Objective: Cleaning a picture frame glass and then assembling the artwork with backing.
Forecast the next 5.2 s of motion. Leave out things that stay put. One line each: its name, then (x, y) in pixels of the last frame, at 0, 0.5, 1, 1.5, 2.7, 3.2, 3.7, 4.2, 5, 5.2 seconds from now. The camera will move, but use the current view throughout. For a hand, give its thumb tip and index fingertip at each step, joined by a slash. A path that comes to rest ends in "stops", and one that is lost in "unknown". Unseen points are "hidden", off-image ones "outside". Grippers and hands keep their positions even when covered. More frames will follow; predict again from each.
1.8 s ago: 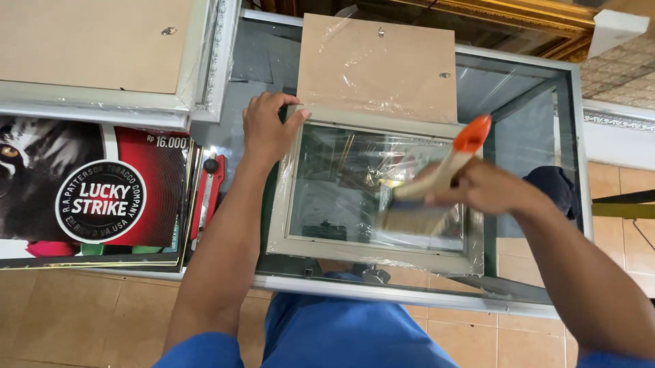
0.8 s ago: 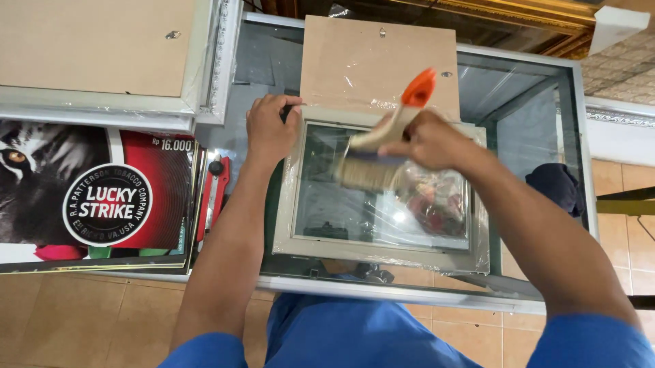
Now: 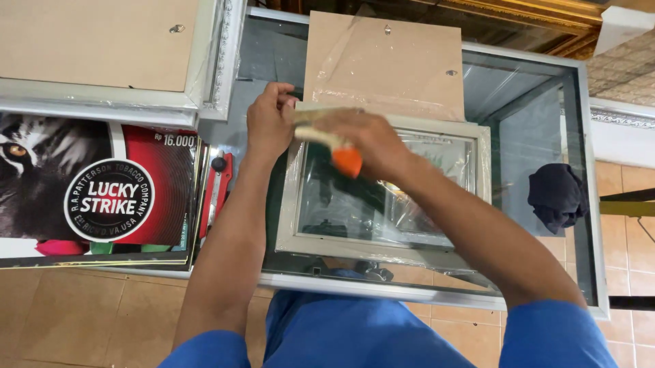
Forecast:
paintbrush with orange-tipped handle: (325, 136) (349, 172) (365, 126) (426, 122) (284, 143) (455, 215) (273, 180) (352, 115) (388, 160) (424, 73)
left hand: (290, 106)/(293, 93) (317, 104)/(350, 104) (372, 124)/(362, 109) (435, 125)/(439, 113) (287, 149)/(300, 141) (462, 221)/(467, 208) (280, 191)/(288, 172) (354, 133)/(365, 121) (394, 174)/(388, 162) (420, 88)/(420, 79)
right hand: (326, 150)/(320, 129) (355, 185)/(351, 138) (512, 115)/(489, 105) (502, 117)/(484, 103) (510, 118)/(485, 104) (515, 120)/(484, 103) (501, 120)/(484, 106) stops

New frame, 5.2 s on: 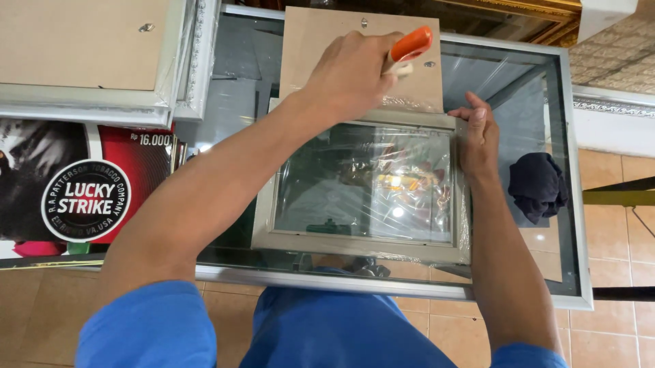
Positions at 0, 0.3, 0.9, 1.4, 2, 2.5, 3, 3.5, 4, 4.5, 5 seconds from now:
paintbrush with orange-tipped handle: (394, 63) (380, 197) (397, 158) (418, 179) (430, 141) (452, 175) (361, 109) (256, 127) (302, 144) (293, 267) (324, 236)
left hand: (391, 80)/(391, 70) (386, 211)/(390, 202) (402, 174)/(410, 163) (425, 196)/(426, 187) (440, 154)/(437, 142) (471, 192)/(459, 172) (367, 109)/(367, 100) (270, 125)/(245, 109) (283, 167)/(289, 123) (279, 123)/(275, 107) (281, 124)/(272, 102)
right hand: (481, 109)/(465, 95) (481, 109)/(465, 93) (480, 109)/(465, 93) (488, 106)/(469, 90) (495, 106)/(464, 91) (516, 106)/(474, 88) (507, 103)/(470, 88) (405, 138)/(425, 96) (321, 157)/(306, 141) (306, 272)/(274, 262) (328, 244)/(301, 229)

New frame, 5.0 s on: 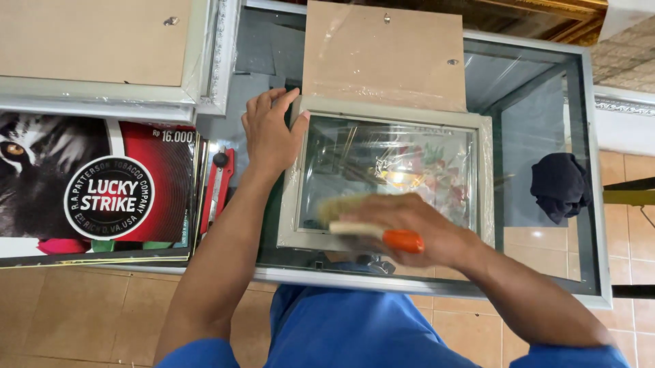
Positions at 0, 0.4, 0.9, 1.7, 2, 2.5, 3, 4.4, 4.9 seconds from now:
paintbrush with orange-tipped handle: (360, 227) (382, 150) (412, 140) (445, 225) (490, 158) (517, 245) (526, 194) (363, 147) (583, 122)
left hand: (308, 116)/(299, 93) (307, 116)/(300, 93) (307, 115)/(300, 94) (303, 114)/(296, 91) (303, 115)/(297, 93) (301, 114)/(292, 96) (301, 110)/(295, 102) (305, 103)/(296, 96) (301, 102)/(296, 97)
right hand: (363, 234)/(337, 219) (381, 158)/(370, 142) (405, 151)/(396, 130) (435, 248)/(418, 221) (473, 167)/(470, 145) (505, 268)/(481, 245) (574, 200)/(559, 182) (394, 157)/(394, 144) outside/(650, 139)

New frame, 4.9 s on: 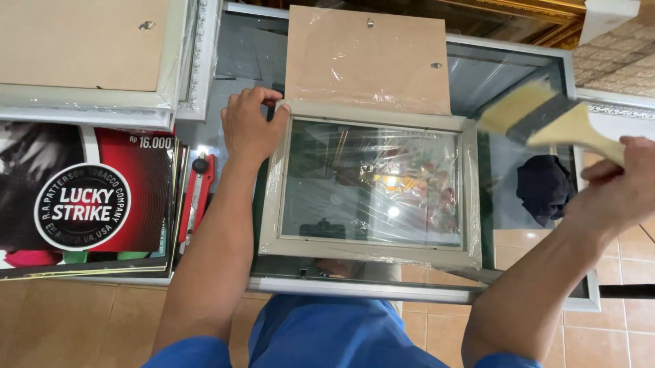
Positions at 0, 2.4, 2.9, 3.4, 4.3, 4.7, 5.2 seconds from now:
paintbrush with orange-tipped handle: (565, 125) (515, 100) stops
Lucky Strike tiger print: (70, 189) hidden hidden (13, 224) (412, 165) (423, 153) (383, 210)
right hand: (642, 148)/(630, 141) (439, 135)/(444, 116) (436, 138)/(443, 119) (435, 137)/(442, 118) (526, 172)/(533, 177) (523, 188)/(531, 186) (447, 199)/(436, 179)

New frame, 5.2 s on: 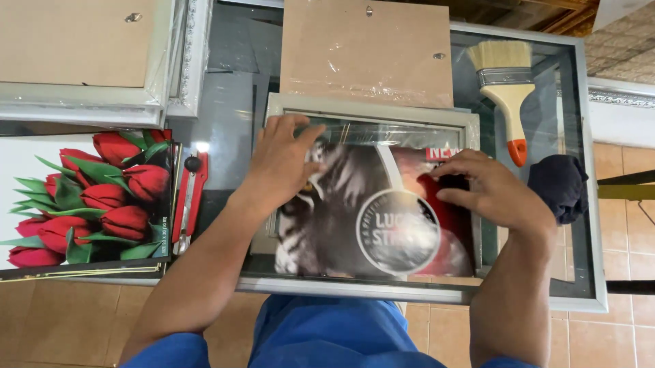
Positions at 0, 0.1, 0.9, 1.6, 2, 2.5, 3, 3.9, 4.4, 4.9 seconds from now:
Lucky Strike tiger print: (375, 210) (375, 190) (366, 189) stops
brown backing board: (366, 52) (366, 52) (366, 52) (366, 52) (366, 52) (366, 52) (366, 52) (368, 56) (415, 35) (355, 196)
cream picture frame with glass: (368, 179) (368, 179) (368, 179) (368, 179) (368, 179) (370, 186) (366, 190) (366, 195) (363, 188) (362, 185)
clear plastic film: (360, 63) (360, 63) (360, 63) (375, 52) (375, 64) (370, 192) (367, 191) (365, 192) (361, 186) hidden
left hand: (317, 161)/(320, 125) (321, 143)/(317, 119) (308, 78)/(302, 61) (357, 39)/outside (331, 95)/(310, 18) (316, 245)/(322, 220) (319, 269)/(332, 237) (351, 274)/(359, 235) (350, 270)/(358, 234) (351, 264)/(352, 248)
right hand: (446, 196)/(435, 176) (430, 199)/(423, 166) (441, 122)/(454, 96) (416, 71)/(423, 48) (444, 94)/(471, 42) (451, 268)/(443, 259) (447, 291)/(439, 285) (408, 47)/(432, 6) outside (421, 192)/(431, 153)

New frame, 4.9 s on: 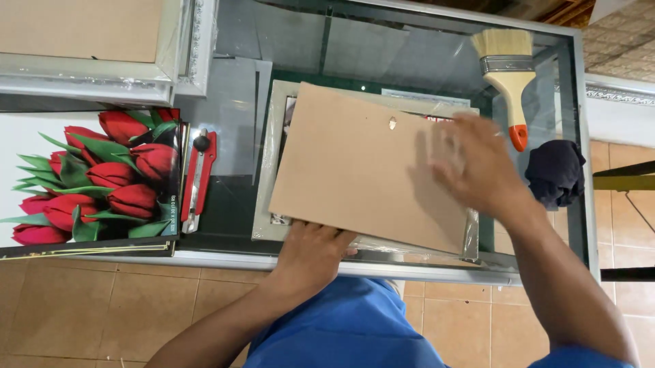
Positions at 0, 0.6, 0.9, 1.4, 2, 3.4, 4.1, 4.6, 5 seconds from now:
left hand: (357, 248)/(358, 233) (350, 248)/(348, 231) (355, 256)/(360, 230) (312, 232)/(300, 194) (316, 102)/(318, 101) (271, 152)/(261, 158) (281, 161)/(279, 167) (290, 221)/(292, 225) (293, 219)/(298, 221)
right hand: (425, 178)/(435, 139) (421, 246)/(389, 207) (411, 240)/(392, 194) (407, 236)/(433, 190) (434, 123)/(436, 115) (467, 171)/(468, 183) (458, 171)/(460, 177) (439, 238)/(433, 237) (444, 233)/(435, 238)

